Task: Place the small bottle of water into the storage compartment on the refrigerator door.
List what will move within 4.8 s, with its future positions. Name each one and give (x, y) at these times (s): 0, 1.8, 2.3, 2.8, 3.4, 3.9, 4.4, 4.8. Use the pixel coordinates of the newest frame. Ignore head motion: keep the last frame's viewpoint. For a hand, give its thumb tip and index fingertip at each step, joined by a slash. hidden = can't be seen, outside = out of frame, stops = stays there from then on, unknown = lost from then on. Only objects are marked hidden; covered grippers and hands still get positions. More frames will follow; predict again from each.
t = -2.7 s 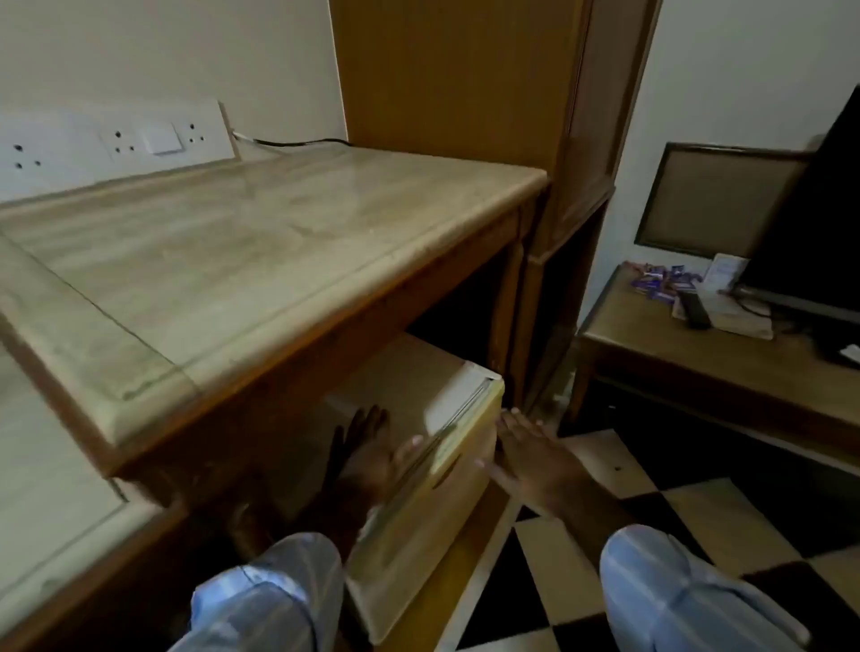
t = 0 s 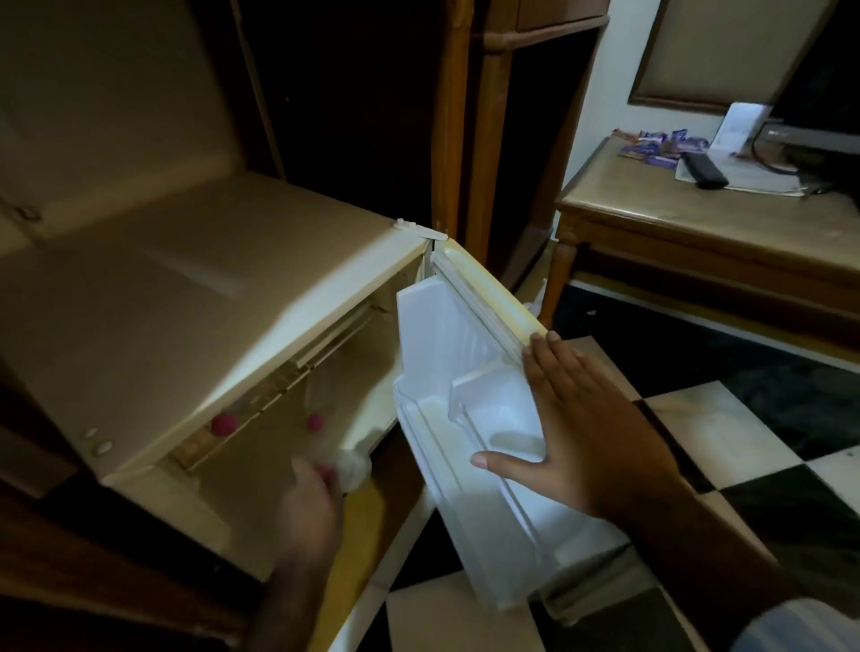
small refrigerator door: (497, 430) (462, 434) (470, 432) (480, 435) (470, 437) (475, 437) stops
small water bottle with pink cap: (344, 470) (436, 475) (436, 475) (436, 475) (436, 475) (448, 473) (440, 462) (423, 428)
small water bottle with pink cap: (320, 390) hidden (339, 421) (414, 384) (411, 392) (395, 405) stops

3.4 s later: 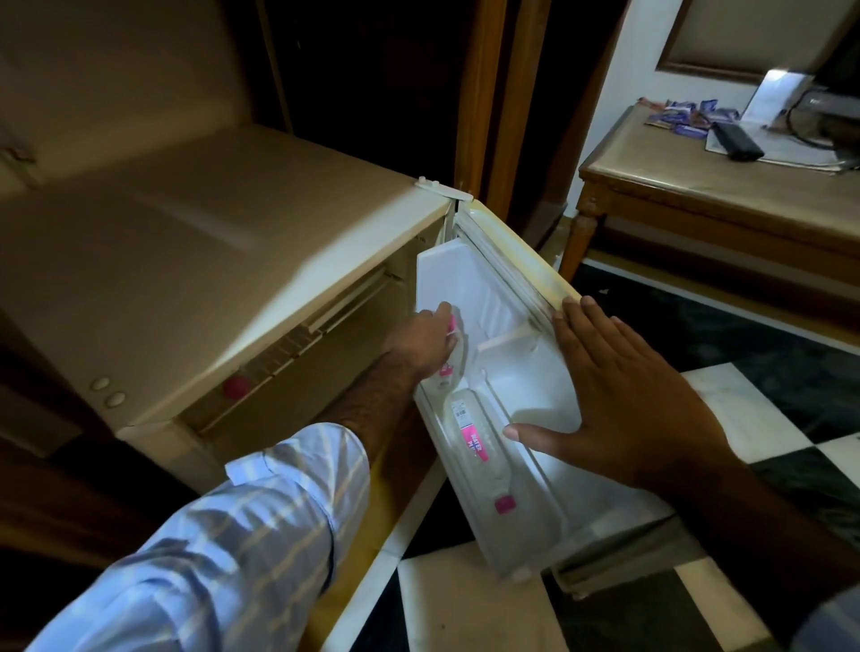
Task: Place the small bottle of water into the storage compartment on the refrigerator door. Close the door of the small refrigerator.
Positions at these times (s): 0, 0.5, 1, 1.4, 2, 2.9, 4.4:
small refrigerator door: (521, 397) (523, 397) (525, 400) (525, 401) (524, 398) (528, 406) (493, 427)
small water bottle with pink cap: (478, 448) (478, 440) (471, 429) (455, 392) (459, 388) (459, 388) hidden
small water bottle with pink cap: (258, 370) (258, 370) (258, 370) (258, 370) (258, 370) (391, 428) hidden
left hand: (456, 333)/(446, 321) (509, 505)/(520, 478) (502, 467)/(509, 454) (459, 361)/(456, 348) (371, 353)/(344, 341) (363, 403)/(354, 394) (287, 321)/(226, 283)
right hand: (509, 423)/(561, 301) (505, 427)/(562, 313) (506, 428)/(561, 316) (510, 424)/(561, 307) (513, 424)/(563, 305) (509, 426)/(561, 313) (435, 396)/(520, 303)

